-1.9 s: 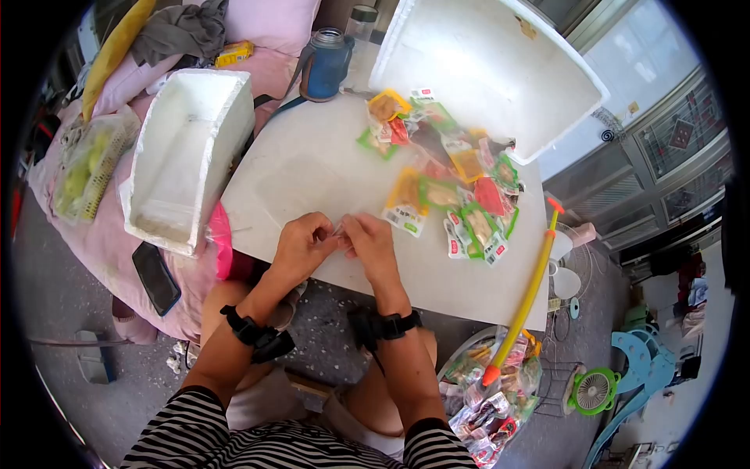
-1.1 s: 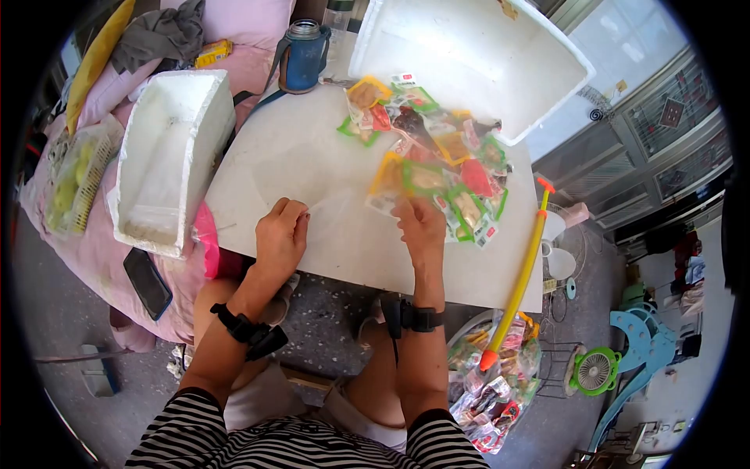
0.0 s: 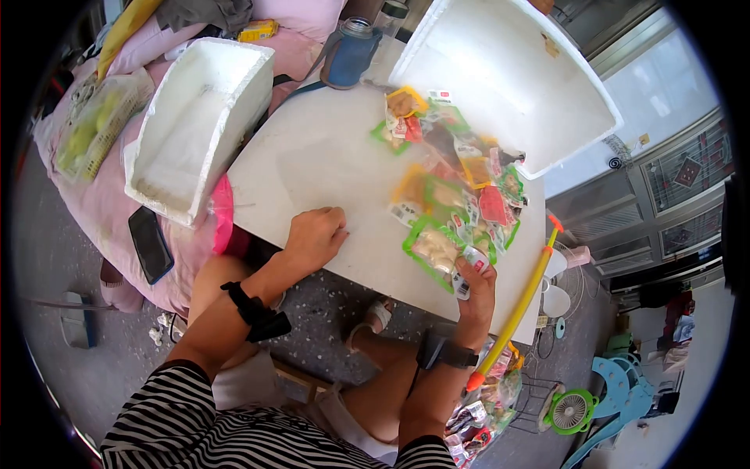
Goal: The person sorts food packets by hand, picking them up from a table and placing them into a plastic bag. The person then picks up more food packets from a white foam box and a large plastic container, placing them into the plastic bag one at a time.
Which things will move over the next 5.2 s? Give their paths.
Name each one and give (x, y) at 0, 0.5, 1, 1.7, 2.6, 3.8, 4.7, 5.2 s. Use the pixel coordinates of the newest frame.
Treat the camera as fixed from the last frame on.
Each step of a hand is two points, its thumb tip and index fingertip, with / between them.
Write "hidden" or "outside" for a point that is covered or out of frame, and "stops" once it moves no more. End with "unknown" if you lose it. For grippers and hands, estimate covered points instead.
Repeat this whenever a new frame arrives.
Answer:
green-edged food packet: (443, 252) (390, 242) (344, 213) (333, 187) (332, 181) (322, 180) (313, 171) (318, 166)
green-edged food packet: (473, 234) (473, 234) (473, 234) (473, 234) (481, 248) (396, 263) (300, 201) (283, 173)
left hand: (343, 234)/(338, 227) (337, 228)/(346, 220) (340, 236)/(353, 220) (332, 228)/(335, 209) (332, 218)/(328, 217) (334, 221)/(335, 215) (325, 226)/(325, 221) (320, 223)/(321, 217)
right hand: (461, 261)/(462, 248) (404, 241)/(402, 231) (377, 234)/(372, 241) (453, 241)/(451, 237) (456, 254)/(456, 247) (431, 263)/(429, 261) (354, 223)/(350, 232) (365, 218)/(357, 226)

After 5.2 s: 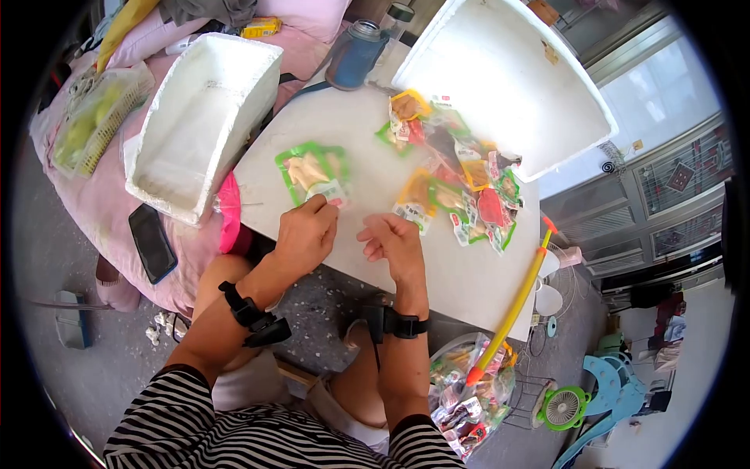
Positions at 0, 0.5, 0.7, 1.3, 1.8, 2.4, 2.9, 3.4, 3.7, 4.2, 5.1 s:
clear plastic bag: (316, 176) (320, 175) (323, 175) (321, 176) (315, 177) (315, 178) (319, 177) (319, 175) (320, 175) (365, 250) (529, 435)
green-edged food packet: (333, 168) (337, 171) (341, 173) (340, 172) (332, 167) (322, 160) (318, 154) hidden hidden hidden hidden
green-edged food packet: (469, 227) (469, 227) (474, 230) (461, 261) (383, 251) (346, 210) (338, 181) (329, 168) (330, 168) hidden hidden
left hand: (330, 222)/(331, 217) (332, 219)/(333, 217) (333, 220)/(335, 216) (339, 223)/(337, 219) (339, 222)/(337, 218) (331, 223)/(334, 213) (334, 227)/(340, 217) (336, 230)/(341, 211) (341, 249)/(340, 213) (334, 255)/(331, 253) (375, 445)/(378, 445)
right hand: (374, 219)/(365, 226) (473, 242)/(469, 238) (470, 241)/(462, 240) (475, 269)/(477, 266) (408, 245)/(409, 244) (370, 222)/(367, 213) (366, 206)/(363, 201) (374, 205)/(369, 200) (401, 199)/(397, 200) (413, 227)/(416, 214) (547, 446)/(545, 443)

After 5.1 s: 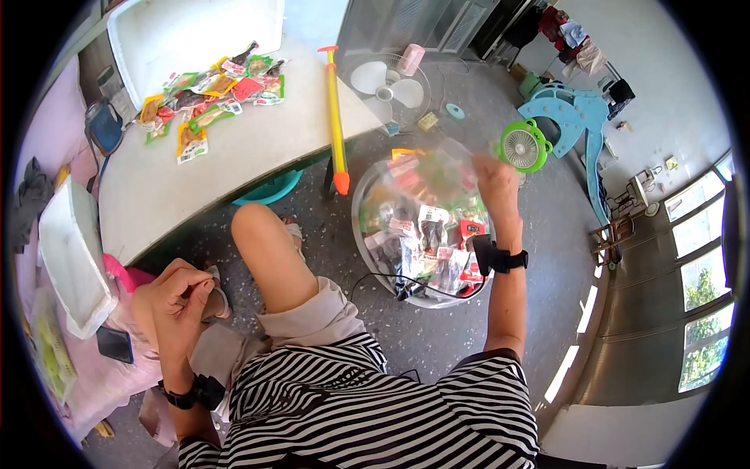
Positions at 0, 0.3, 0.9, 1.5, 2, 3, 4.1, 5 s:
clear plastic bag: (443, 174) (417, 183) hidden hidden hidden hidden hidden hidden
clear plastic bag: hidden hidden hidden hidden (78, 270) (137, 171) (132, 187) (126, 191)
green-edged food packet: (214, 115) (214, 115) (214, 115) (214, 115) (214, 115) (214, 115) (214, 115) (192, 145)
left hand: (209, 284)/(208, 281) (203, 288)/(203, 286) (146, 286)/(146, 286) (88, 287)/(89, 287) (91, 285)/(91, 284) (153, 192)/(145, 189) (131, 201)/(132, 207) (149, 200)/(148, 198)
right hand: (477, 165)/(473, 165) (447, 185)/(445, 190) (140, 204)/(138, 201) (122, 220)/(123, 223) (135, 219)/(137, 225) (161, 173)/(163, 182) (158, 189)/(162, 196) (187, 151)/(191, 150)

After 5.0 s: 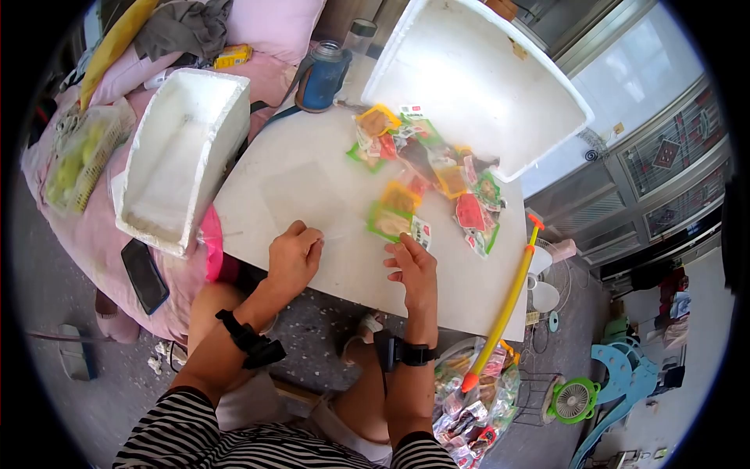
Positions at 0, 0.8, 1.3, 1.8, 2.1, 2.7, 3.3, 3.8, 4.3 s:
clear plastic bag: (300, 199) (293, 196) (300, 201) (289, 204) (284, 206) (274, 184) (275, 185) (281, 190) (278, 194)
green-edged food packet: (396, 224) (383, 245) (361, 261) (319, 222) (297, 212) (277, 186) (278, 187) (289, 188) (286, 189)
green-edged food packet: (366, 154) (366, 154) (366, 154) (366, 154) (366, 154) (366, 154) (353, 230) (347, 233) (362, 255)
left hand: (318, 241)/(319, 239) (311, 235)/(313, 230) (314, 244)/(321, 234) (316, 244)/(323, 233) (317, 252)/(328, 239) (288, 235)/(291, 230) (278, 226)/(278, 226) (296, 234)/(293, 236) (304, 239)/(299, 238)
right hand: (398, 245)/(397, 238) (405, 254)/(408, 253) (385, 249)/(386, 247) (344, 243)/(344, 232) (340, 233)/(334, 231) (365, 196)/(370, 180) (347, 257)/(359, 250) (366, 238)/(383, 223) (391, 258)/(384, 249)

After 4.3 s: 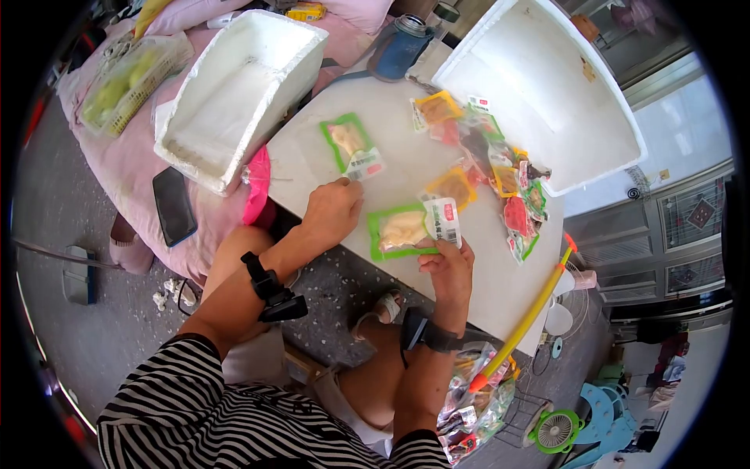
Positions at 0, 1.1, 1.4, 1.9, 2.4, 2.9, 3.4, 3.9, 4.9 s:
green-edged food packet: (412, 230) (333, 168) (328, 161) (328, 160) (326, 162) (327, 162) (325, 162) (321, 162) (314, 162)
green-edged food packet: (523, 245) (523, 245) (523, 245) (523, 245) (520, 242) (491, 265) (476, 252) (391, 217) (342, 151)
right hand: (442, 239)/(435, 229) (368, 203)/(361, 208) (361, 196)/(352, 195) (449, 220)/(440, 220) (507, 255)/(502, 257) (498, 288)/(502, 297) (498, 263)/(497, 262) (414, 217)/(413, 216) (405, 198)/(402, 193)

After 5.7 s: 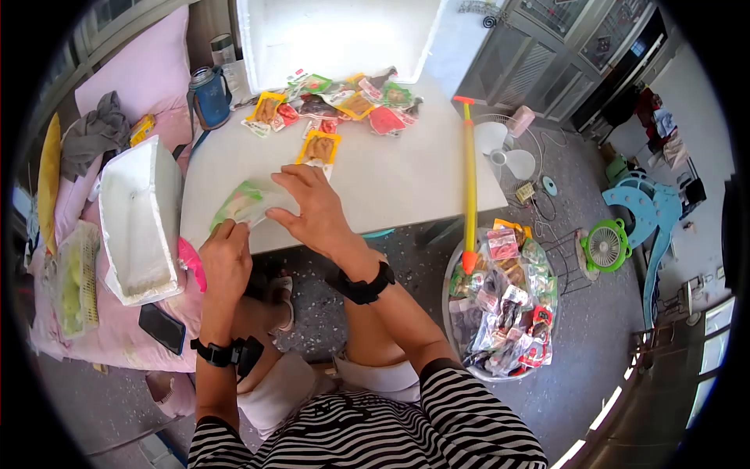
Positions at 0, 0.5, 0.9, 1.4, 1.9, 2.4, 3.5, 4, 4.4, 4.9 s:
clear plastic bag: (248, 205) (368, 385) (554, 316) (505, 297) hidden hidden hidden hidden hidden hidden
left hand: (243, 236)/(244, 230) (308, 347)/(313, 339) (360, 341)/(364, 332) (349, 340)/(353, 333) (249, 301)/(247, 299) (145, 263)/(147, 261) (277, 214)/(266, 205) (259, 211)/(257, 209) (254, 206)/(248, 208) (246, 206)/(244, 207)
right hand: (275, 211)/(279, 176) (389, 361)/(400, 357) (578, 324)/(578, 310) (500, 309)/(498, 312) (287, 286)/(274, 272) (245, 238)/(243, 240) (283, 180)/(280, 190) (263, 189)/(267, 200) (272, 193)/(272, 200) (279, 191)/(277, 195)

